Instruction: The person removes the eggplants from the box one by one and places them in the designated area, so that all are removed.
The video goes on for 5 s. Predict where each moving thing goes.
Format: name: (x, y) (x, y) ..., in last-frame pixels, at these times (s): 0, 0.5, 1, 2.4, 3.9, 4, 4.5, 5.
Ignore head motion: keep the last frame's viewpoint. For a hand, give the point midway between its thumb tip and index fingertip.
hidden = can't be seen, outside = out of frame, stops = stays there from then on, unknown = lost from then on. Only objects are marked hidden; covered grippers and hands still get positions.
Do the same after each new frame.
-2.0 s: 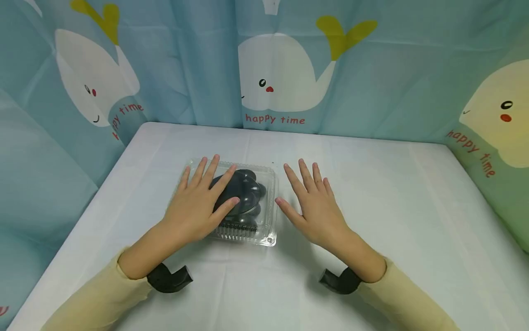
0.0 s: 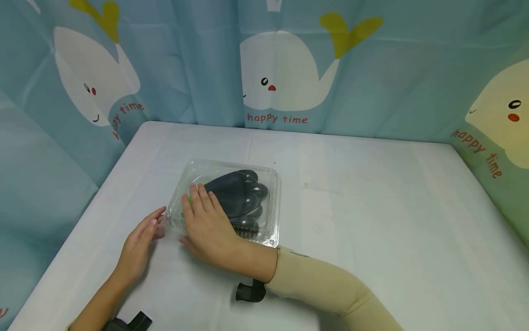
left hand: (169, 216) (174, 223) stops
right hand: (192, 218) (187, 216) (184, 214) (187, 210) (246, 220) (248, 220) (251, 222) (256, 218)

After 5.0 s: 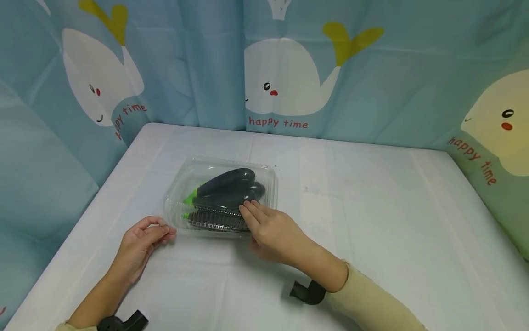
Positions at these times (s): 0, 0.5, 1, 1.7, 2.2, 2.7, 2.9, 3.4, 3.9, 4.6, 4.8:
clear plastic clamshell box lid: (222, 188) (223, 174) (220, 177) (222, 146) (227, 134) (230, 129) (231, 126) (232, 127) (234, 128) (234, 136) (235, 138)
right hand: (257, 219) (268, 205) (266, 200) (274, 145) (277, 115) (285, 102) (287, 105) (287, 115) (287, 125) (286, 135) (286, 139)

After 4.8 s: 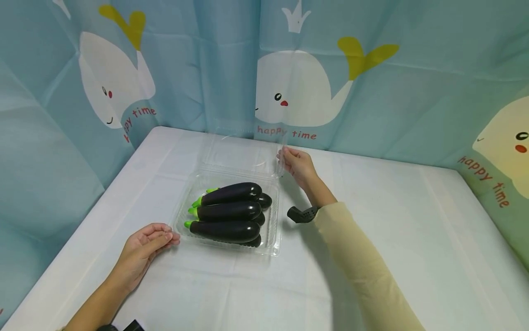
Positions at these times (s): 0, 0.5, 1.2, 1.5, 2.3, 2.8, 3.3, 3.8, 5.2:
clear plastic clamshell box lid: (244, 147) (243, 153) (242, 158) stops
dark purple eggplant with green stem: (231, 193) (231, 193) (231, 193) (231, 193) (231, 193) (231, 193) (231, 191) (233, 186) (275, 180)
right hand: (294, 149) (293, 153) (292, 158) (298, 149) (270, 161) (252, 183) (249, 189) (256, 184) (301, 184)

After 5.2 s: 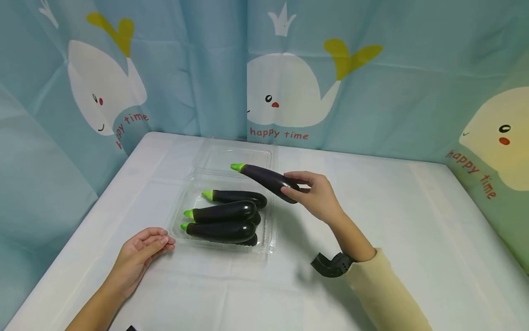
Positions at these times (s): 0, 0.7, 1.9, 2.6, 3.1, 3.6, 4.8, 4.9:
dark purple eggplant with green stem: (268, 180) (297, 185) (293, 201) (288, 200) stops
right hand: (294, 183) (318, 188) (309, 205) (313, 189) (297, 175) (277, 181) (245, 203) (243, 202)

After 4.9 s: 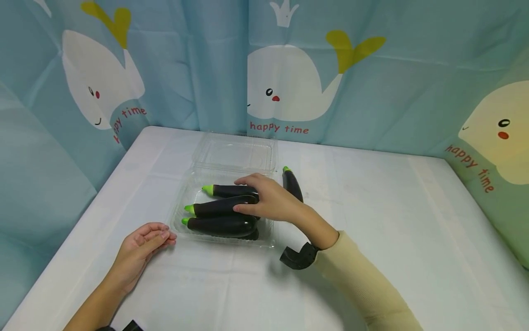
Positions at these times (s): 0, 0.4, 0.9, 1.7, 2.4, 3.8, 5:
dark purple eggplant with green stem: (224, 206) (224, 206) (223, 207) (236, 189) (257, 179) (312, 181) (313, 189)
right hand: (245, 196) (240, 199) (238, 204) (256, 188) (277, 181) (329, 180) (329, 188)

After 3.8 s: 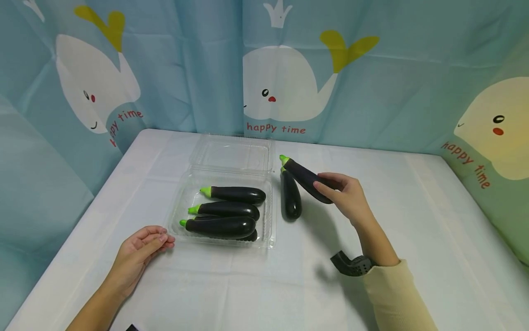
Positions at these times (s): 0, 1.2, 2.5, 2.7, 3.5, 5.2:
dark purple eggplant with green stem: (309, 181) (311, 189) (309, 193) stops
right hand: (326, 179) (327, 187) (325, 192) (324, 192) (317, 177) (240, 211)

